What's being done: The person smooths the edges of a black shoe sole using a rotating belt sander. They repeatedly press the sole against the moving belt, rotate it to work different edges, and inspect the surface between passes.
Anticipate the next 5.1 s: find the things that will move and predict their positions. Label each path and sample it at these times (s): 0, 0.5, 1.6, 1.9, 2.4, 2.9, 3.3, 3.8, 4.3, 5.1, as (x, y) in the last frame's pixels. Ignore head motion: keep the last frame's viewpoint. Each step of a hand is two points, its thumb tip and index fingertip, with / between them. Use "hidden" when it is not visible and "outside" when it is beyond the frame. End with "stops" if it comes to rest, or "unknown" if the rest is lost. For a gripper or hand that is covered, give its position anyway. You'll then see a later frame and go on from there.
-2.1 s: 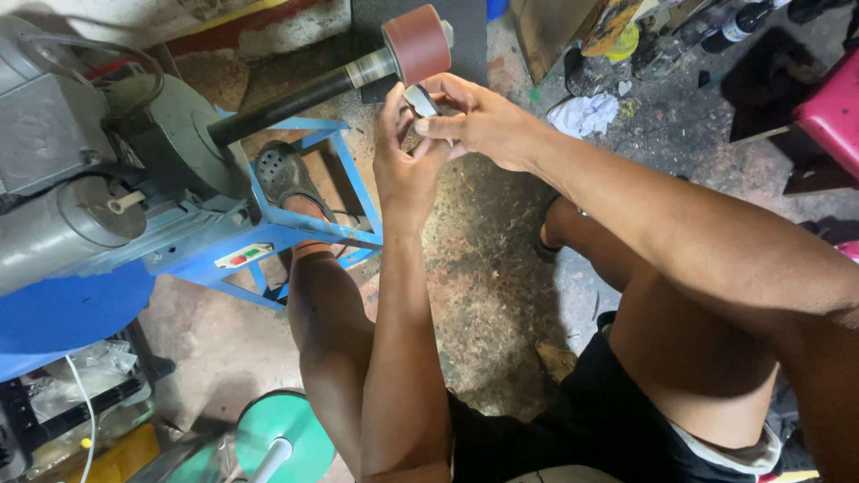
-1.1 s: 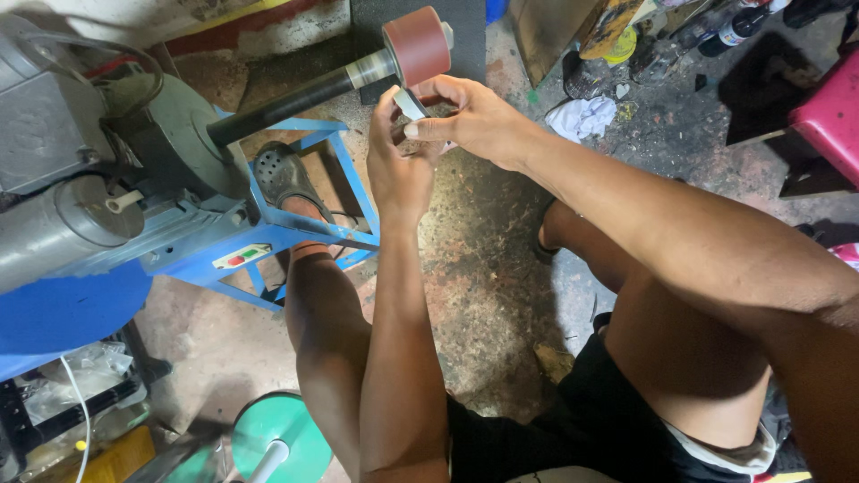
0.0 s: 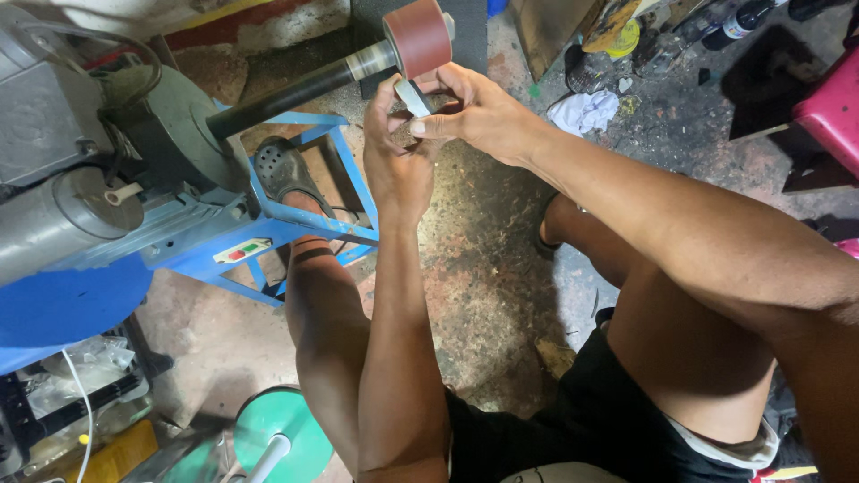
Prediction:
left hand: (444, 132)/(396, 75) (431, 107)/(383, 78) (452, 133)/(395, 79) (443, 126)/(396, 80) (442, 117)/(394, 75) (446, 120)/(394, 77) (442, 129)/(398, 79) (445, 139)/(400, 80) (443, 126)/(398, 78) (445, 124)/(396, 74)
right hand: (415, 129)/(402, 88) (405, 110)/(401, 102) (420, 125)/(411, 94) (406, 127)/(402, 99) (401, 116)/(397, 92) (404, 113)/(401, 90) (409, 123)/(406, 91) (419, 135)/(407, 90) (409, 116)/(401, 93) (411, 116)/(412, 99)

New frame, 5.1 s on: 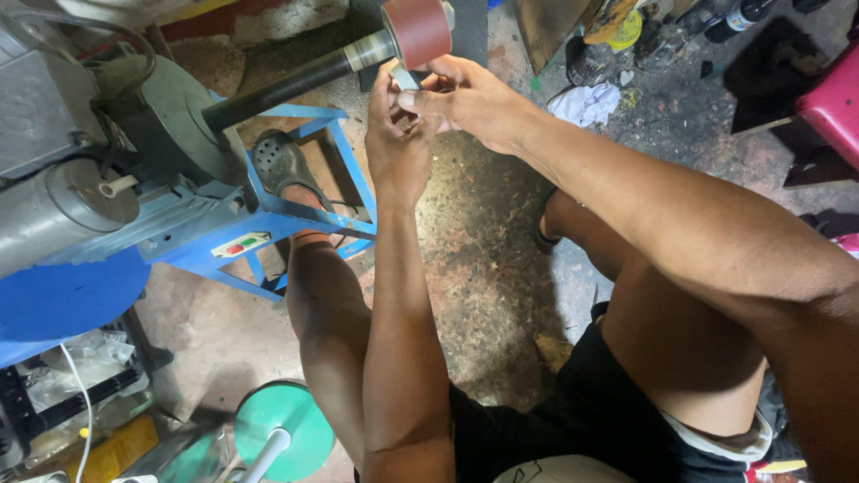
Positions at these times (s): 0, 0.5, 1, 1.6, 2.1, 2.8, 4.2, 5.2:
black rubber shoe heel sole: (407, 82) (409, 92) (420, 99) (404, 89) (399, 82) (404, 83) (399, 80) (410, 85)
left hand: (441, 112)/(391, 60) (450, 120)/(395, 60) (451, 121)/(398, 67) (430, 97)/(392, 66) (423, 87)/(398, 67) (434, 98)/(390, 64) (431, 96)/(392, 62) (445, 114)/(389, 62)
right hand: (406, 103)/(407, 86) (411, 115)/(398, 82) (425, 92)/(400, 79) (416, 108)/(396, 91) (412, 97)/(403, 95) (419, 101)/(404, 76) (403, 96)/(397, 97) (412, 110)/(404, 84)

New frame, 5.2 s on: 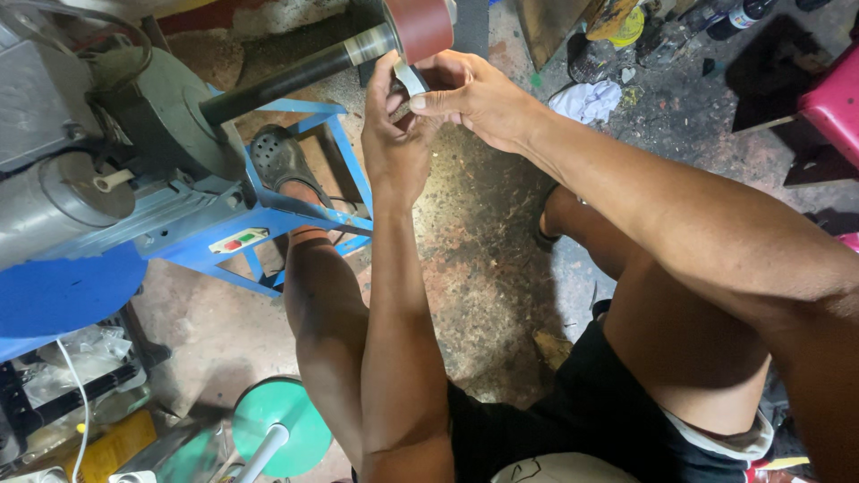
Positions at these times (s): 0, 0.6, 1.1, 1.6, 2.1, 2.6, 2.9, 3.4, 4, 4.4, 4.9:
black rubber shoe heel sole: (411, 81) (406, 77) (403, 72) (427, 104) (557, 259) (624, 327) (613, 314) (620, 332) (607, 314) (581, 324) (555, 333)
left hand: (446, 110)/(390, 56) (436, 108)/(387, 56) (440, 96)/(391, 49) (434, 128)/(412, 67) (499, 262)/(488, 227) (582, 346)/(560, 343) (586, 361)/(554, 351) (590, 396)/(552, 350) (564, 369)/(546, 352) (589, 350)/(525, 286) (516, 338)/(495, 276)
right hand: (412, 106)/(404, 79) (414, 96)/(404, 81) (408, 93)/(401, 77) (444, 91)/(429, 80) (575, 288)/(587, 256) (638, 357)/(640, 331) (628, 347)/(630, 330) (627, 362)/(628, 337) (603, 352)/(629, 342) (571, 329)/(611, 335) (547, 342)/(591, 347)

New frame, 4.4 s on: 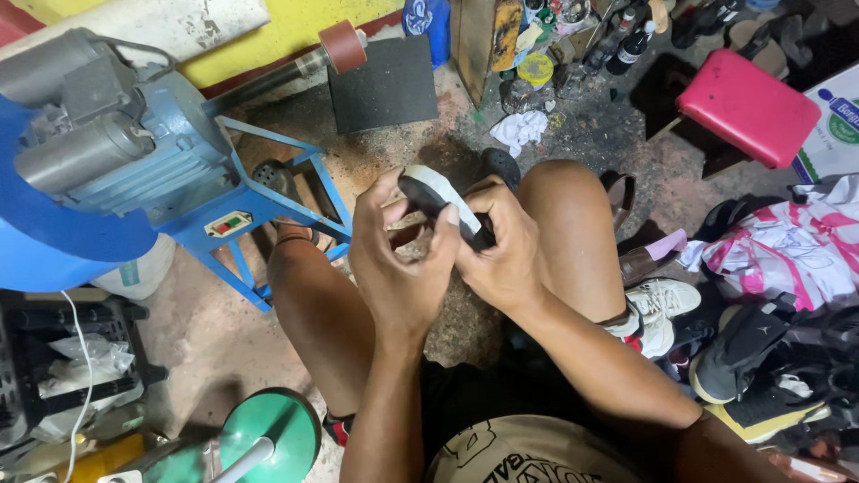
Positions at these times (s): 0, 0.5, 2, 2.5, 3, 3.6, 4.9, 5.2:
black rubber shoe heel sole: (443, 204) (430, 214) (360, 119) (353, 116) (354, 114) (355, 111) (353, 108) (368, 124)
left hand: (448, 217)/(401, 178) (403, 215)/(389, 183) (347, 119)/(369, 117) (339, 113)/(354, 106) (334, 107)/(350, 100) (338, 108)/(346, 98) (346, 116)/(349, 100) (346, 137)/(372, 114)
right hand: (443, 216)/(465, 212) (429, 226)/(450, 216) (363, 130)/(352, 116) (355, 123)/(343, 114) (355, 115)/(349, 119) (358, 116)/(350, 114) (359, 121)/(346, 102) (373, 138)/(367, 108)

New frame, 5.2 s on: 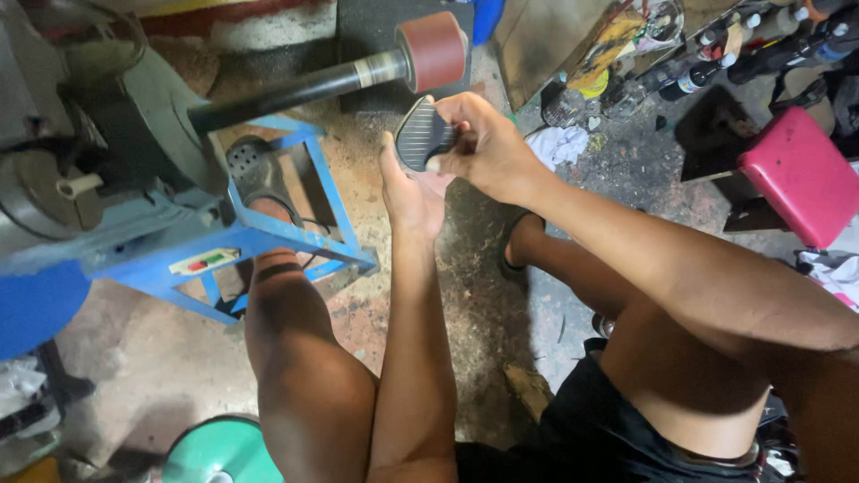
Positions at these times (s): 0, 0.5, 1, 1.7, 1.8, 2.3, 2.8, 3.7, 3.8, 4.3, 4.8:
black rubber shoe heel sole: (424, 134) (471, 154) (530, 176) (524, 189) (516, 180) (490, 193) (428, 153) (402, 104) (402, 103) stops
left hand: (385, 141)/(425, 113) (432, 158)/(438, 124) (487, 208)/(499, 163) (485, 220)/(475, 172) (479, 224)/(464, 168) (481, 254)/(450, 153) (458, 189)/(408, 117) (423, 121)/(396, 87) (424, 120)/(398, 88) (424, 120)/(398, 86) (434, 119)/(401, 83)
right hand: (433, 164)/(432, 120) (488, 168)/(494, 150) (553, 197)/(556, 173) (556, 205)/(552, 182) (549, 195)/(536, 172) (522, 201)/(495, 185) (452, 178)/(433, 133) (401, 119)/(397, 116) (402, 118)/(395, 119) (401, 113)/(397, 109) (406, 113)/(401, 109)

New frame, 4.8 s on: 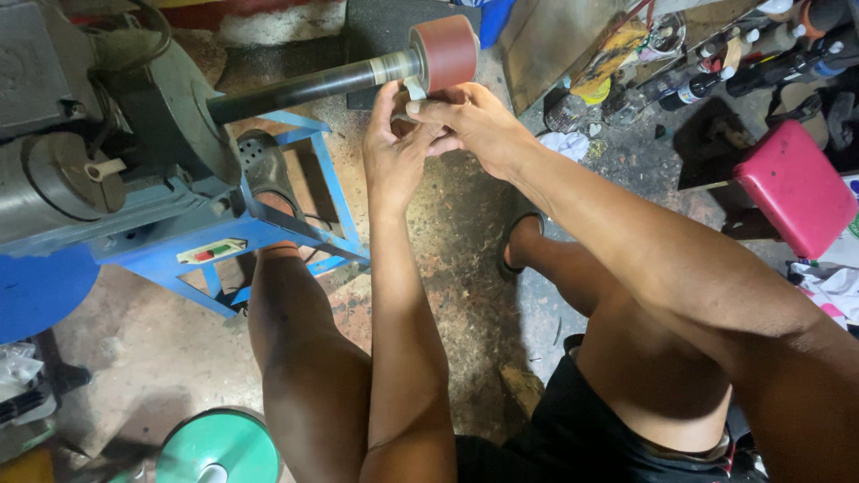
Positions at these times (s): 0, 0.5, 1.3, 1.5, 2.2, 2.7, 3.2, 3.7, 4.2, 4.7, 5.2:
black rubber shoe heel sole: (416, 94) (419, 97) (422, 99) (425, 101) (418, 123) (497, 226) (541, 341) (530, 291) (484, 284) (480, 282) (505, 255)
left hand: (442, 116)/(411, 78) (448, 120)/(411, 76) (449, 128)/(399, 75) (451, 129)/(402, 73) (441, 144)/(414, 92) (462, 275)/(443, 169) (499, 409)/(549, 315) (491, 340)/(499, 235) (406, 258)/(454, 219) (421, 250)/(455, 225) (454, 276)/(457, 215)
right hand: (416, 108)/(411, 105) (420, 116)/(415, 98) (424, 126)/(418, 101) (425, 128)/(420, 99) (445, 136)/(429, 115) (519, 240)/(513, 217) (564, 346)/(559, 312) (543, 303)/(527, 266) (487, 316)/(493, 285) (483, 307)/(486, 281) (505, 285)/(506, 250)

